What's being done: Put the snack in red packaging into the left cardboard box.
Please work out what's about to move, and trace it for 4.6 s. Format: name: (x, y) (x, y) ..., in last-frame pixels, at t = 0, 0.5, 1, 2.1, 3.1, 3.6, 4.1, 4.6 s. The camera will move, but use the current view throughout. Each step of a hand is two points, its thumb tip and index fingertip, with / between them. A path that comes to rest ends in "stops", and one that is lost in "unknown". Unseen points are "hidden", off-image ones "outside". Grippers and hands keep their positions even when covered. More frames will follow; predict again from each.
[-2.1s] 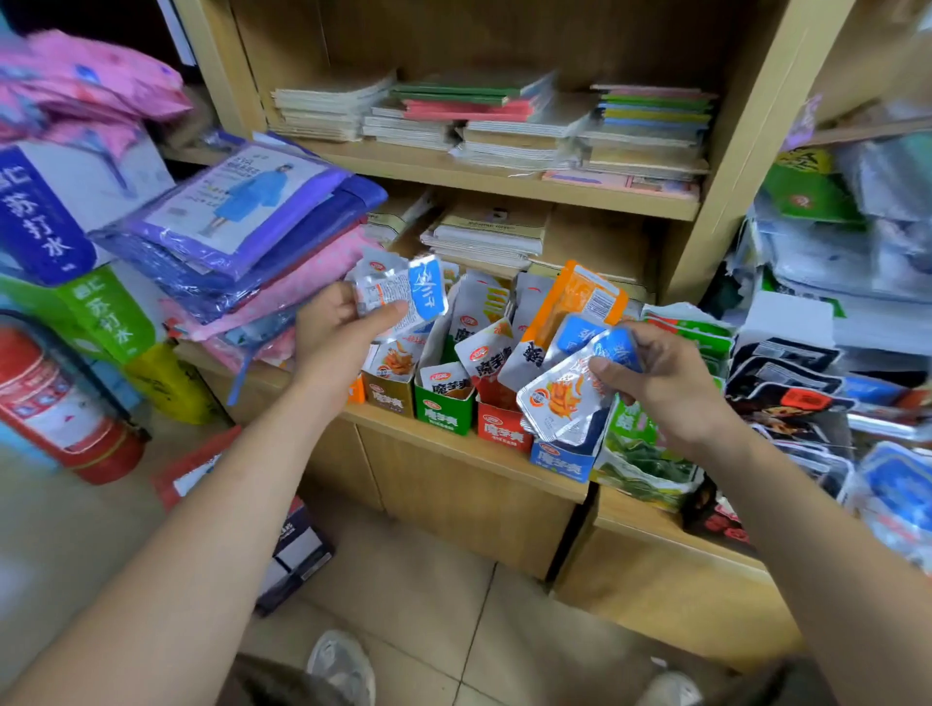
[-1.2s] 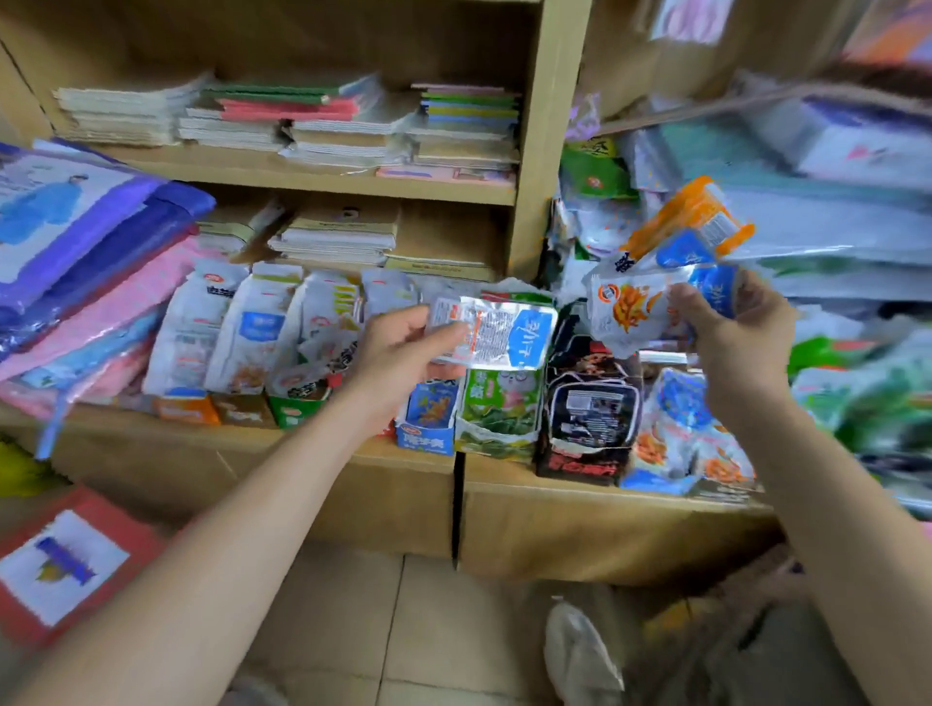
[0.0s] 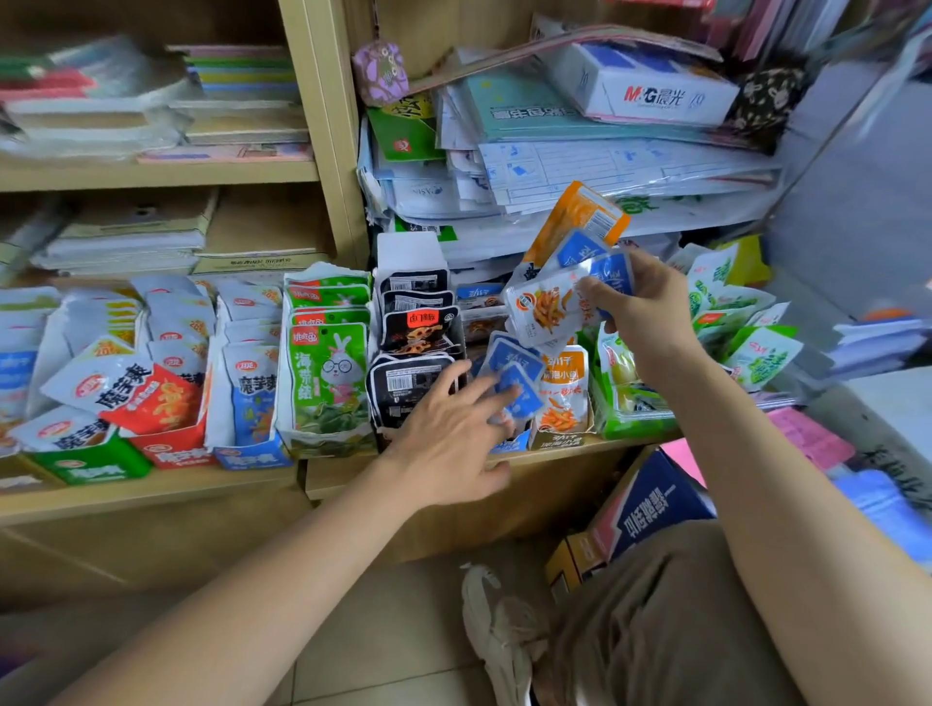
bunch of blue and white snack packets: (568, 297) (526, 322) (502, 331) (498, 307) (505, 356) (498, 356) (514, 355) (514, 355)
orange and white konjac snack packet: (568, 236) (520, 255) (505, 270) (521, 611) stops
left hand: (511, 465)/(506, 439) (483, 328)/(459, 297) (488, 342)/(472, 335) (483, 300)/(487, 275) (494, 331)/(499, 316) (468, 439)/(480, 429) (463, 569)/(463, 576) (532, 631)/(499, 602)
right hand: (584, 279)/(589, 272) (543, 298)/(544, 294) (532, 273)/(524, 298) (523, 317)/(529, 256) (524, 346)/(521, 310) (520, 383)/(514, 367) (495, 552)/(488, 541) (514, 553)/(505, 545)

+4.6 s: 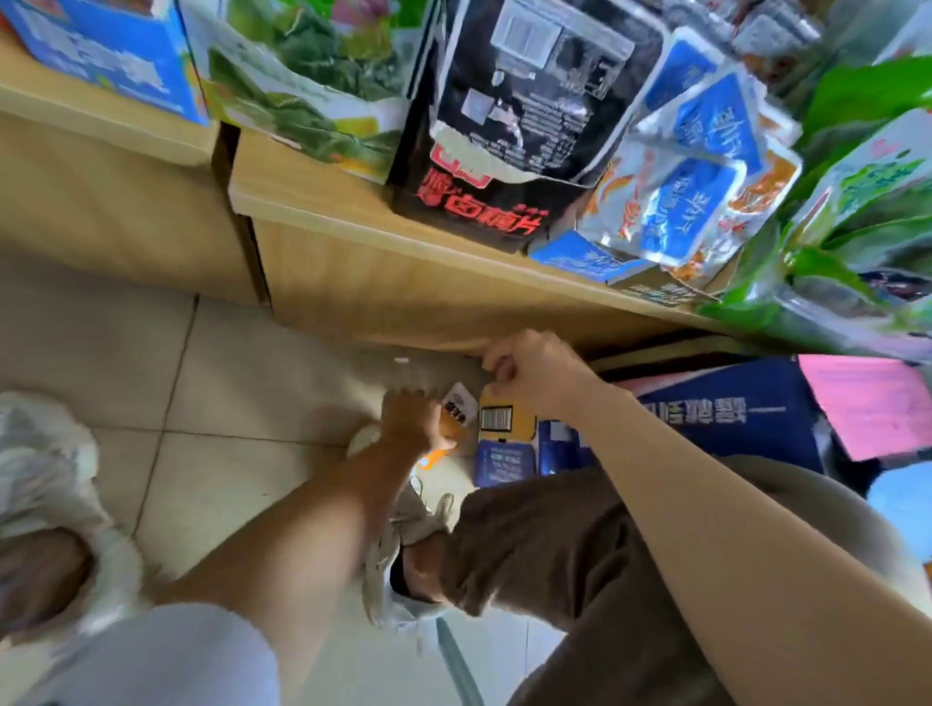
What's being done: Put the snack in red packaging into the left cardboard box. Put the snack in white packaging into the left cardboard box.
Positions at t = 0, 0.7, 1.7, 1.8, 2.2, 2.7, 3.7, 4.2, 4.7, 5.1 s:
orange and white konjac snack packet: (447, 424) (459, 388) (708, 266) hidden hidden hidden hidden hidden hidden hidden
left hand: (456, 445)/(429, 407) (442, 396)/(448, 379) outside outside outside outside unknown
right hand: (493, 386)/(484, 373) (487, 415)/(485, 360) unknown

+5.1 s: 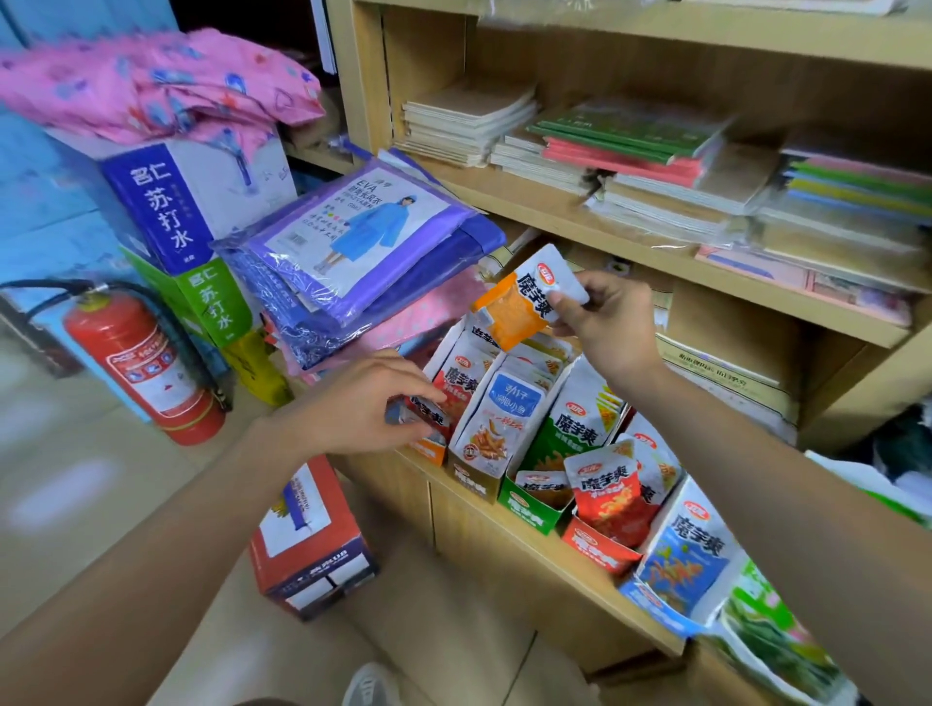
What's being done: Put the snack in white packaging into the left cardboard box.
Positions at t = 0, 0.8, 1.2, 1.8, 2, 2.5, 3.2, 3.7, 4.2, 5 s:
orange and white konjac snack packet: (527, 298) (539, 285) (536, 285) (479, 319) (436, 355) (371, 423) stops
red konjac snack packet: (460, 376) hidden hidden hidden hidden hidden (424, 395) (444, 370) (461, 359) (471, 354)
bunch of red konjac snack packets: hidden hidden hidden (432, 405) (423, 403) (414, 400) (396, 383) (415, 395) (421, 414) (425, 366)
blue and white snack packet: (422, 412) (435, 413) (433, 409) (417, 416) (410, 412) (405, 406) (384, 386) (407, 401) (413, 421) (419, 395)
left hand: (430, 429)/(445, 396) (465, 396)/(495, 330) (451, 402)/(458, 379) (419, 416)/(426, 390) (434, 420)/(424, 384) (437, 413)/(417, 393) (401, 400)/(391, 370) (437, 413)/(418, 381) (398, 404)/(408, 386) (399, 361)/(394, 370)
right hand: (553, 290)/(552, 294) (573, 283)/(572, 290) (568, 288)/(568, 302) (522, 305)/(523, 308) (489, 335)/(490, 319) (461, 426)/(450, 391) (440, 383)/(428, 383) (478, 352)/(474, 354) (508, 334)/(498, 336) (509, 337)/(497, 346)

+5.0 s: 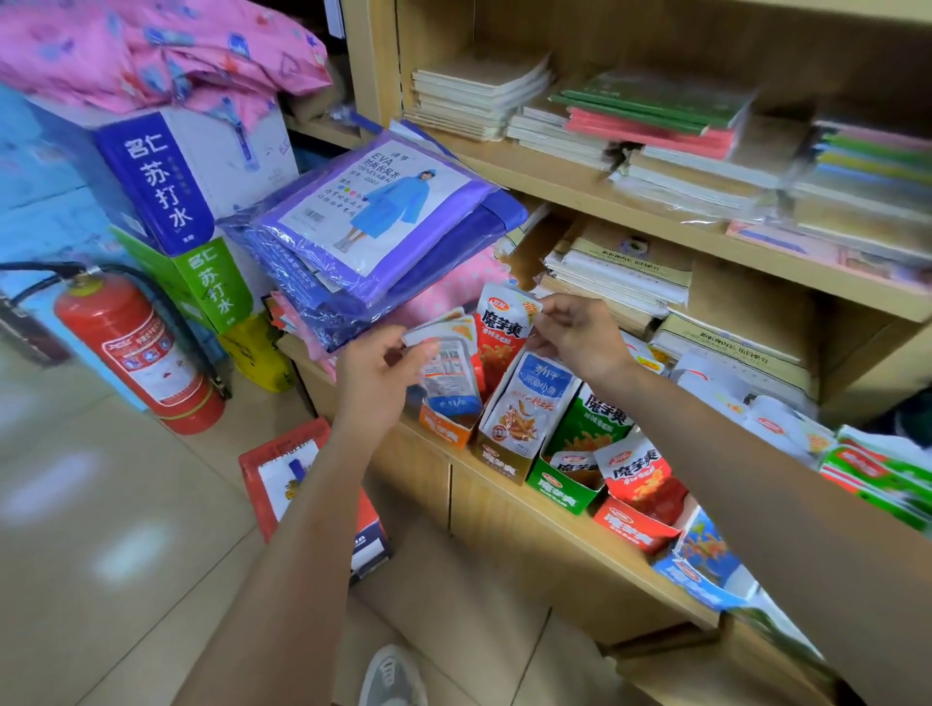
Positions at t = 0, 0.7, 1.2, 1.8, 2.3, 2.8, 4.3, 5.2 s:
red konjac snack packet: (502, 333) (525, 298) (613, 315) (727, 459) (670, 481) (661, 474) hidden hidden
bunch of red konjac snack packets: (456, 346) (426, 307) (478, 326) (593, 430) (618, 423) (614, 422) (685, 442) (707, 450)
blue and white snack packet: (447, 377) (411, 346) (451, 358) (544, 446) (574, 438) (558, 431) (638, 449) (615, 421)
left hand: (429, 342)/(424, 351) (363, 313)/(372, 306) (406, 317)/(417, 317) (515, 384)/(531, 396) (544, 380)/(564, 370) (531, 375)/(549, 367) (618, 395)/(634, 396) (602, 373)/(607, 360)
right hand: (540, 316)/(529, 325) (577, 272)/(568, 277) (674, 294)/(677, 299) (799, 437)/(804, 447) (707, 466)/(716, 422) (703, 450)/(696, 426) (694, 442)/(703, 447) (742, 465)/(750, 469)

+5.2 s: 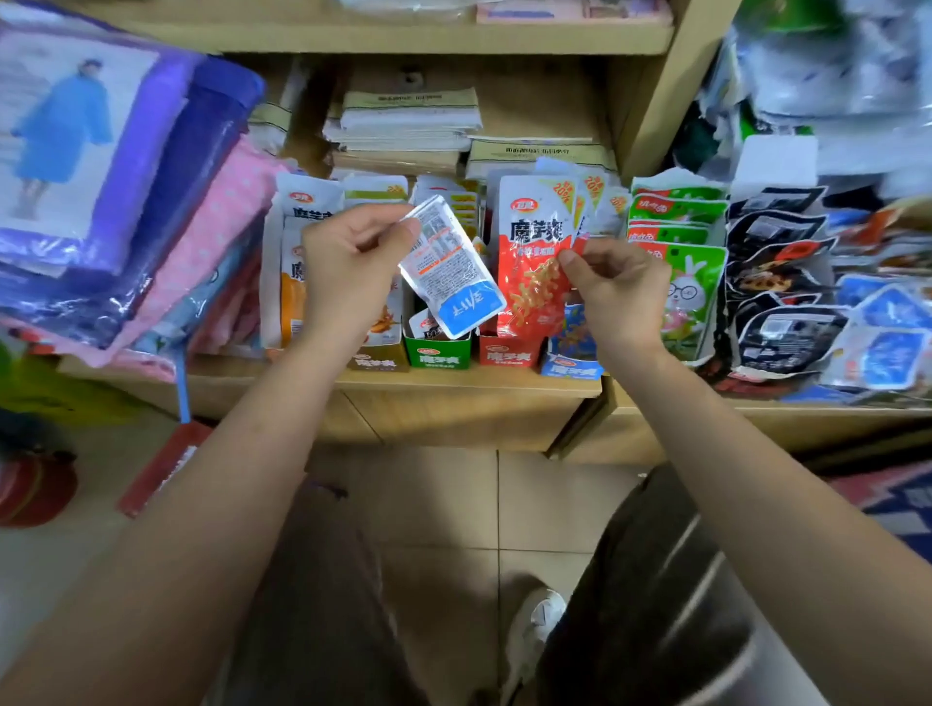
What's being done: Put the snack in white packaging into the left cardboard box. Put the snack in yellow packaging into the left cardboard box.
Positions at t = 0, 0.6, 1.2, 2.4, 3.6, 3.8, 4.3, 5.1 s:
bunch of red konjac snack packets: (536, 255) (530, 254) (508, 269) (499, 277) stops
blue and white snack packet: (449, 268) (420, 226) (373, 232) (387, 242) (821, 474) (903, 462) (867, 348) (855, 347)
left hand: (413, 226)/(413, 211) (390, 183)/(397, 162) (328, 208)/(320, 192) (333, 234)/(316, 219) (708, 464)/(733, 436) (746, 441)/(787, 378) (732, 416)/(777, 347) (731, 419)/(786, 355)
right hand: (567, 253)/(572, 253) (564, 244)/(568, 241) (528, 271)/(567, 217) (479, 326)/(487, 274) (851, 472)/(857, 461) outside (907, 358)/(919, 361) (836, 419)/(826, 377)

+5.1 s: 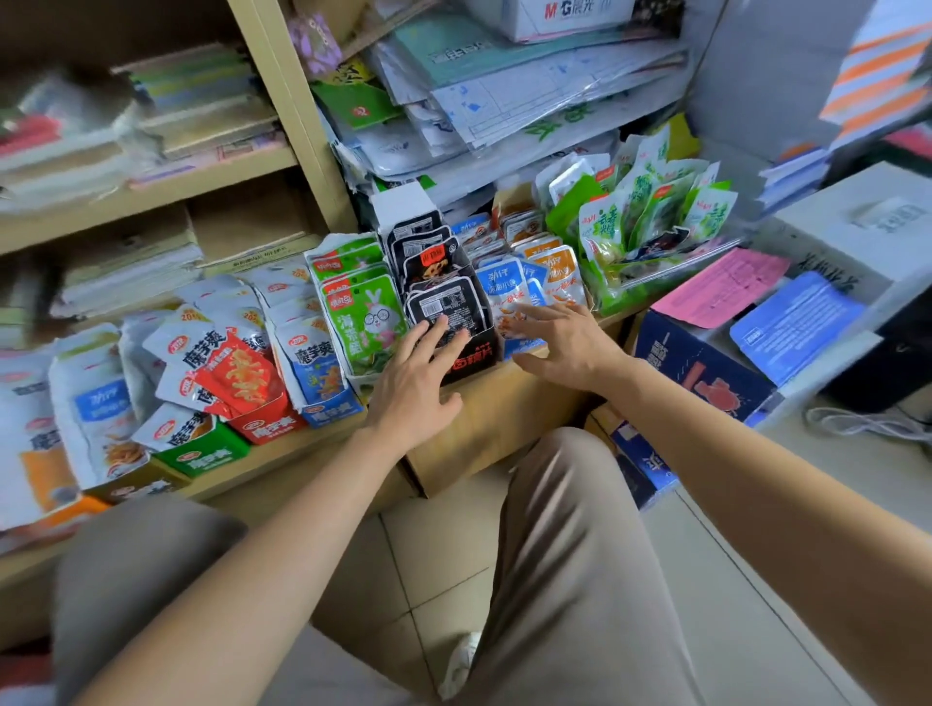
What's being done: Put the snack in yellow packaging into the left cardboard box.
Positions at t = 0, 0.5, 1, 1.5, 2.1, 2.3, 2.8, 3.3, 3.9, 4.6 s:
orange and white konjac snack packet: (175, 428) (175, 428) (175, 428) (175, 428) (123, 422) (5, 421) outside outside outside outside
blue and white snack packet: (112, 426) (112, 426) (112, 426) (112, 426) (112, 426) (112, 426) (112, 426) (112, 426) (112, 426) outside
left hand: (457, 390)/(461, 327) (318, 438)/(328, 420) (203, 391)/(170, 373) (160, 331)/(171, 358) (106, 411)/(110, 417) outside outside (8, 478)/(7, 461) (127, 427)/(89, 370) outside
right hand: (513, 356)/(507, 329) (413, 403)/(406, 389) (307, 438)/(282, 376) (274, 426)/(251, 371) (250, 442)/(239, 399) (237, 444)/(219, 394) (216, 485)/(173, 430) (219, 484)/(173, 431) (228, 486)/(170, 434) (176, 456)/(165, 416)

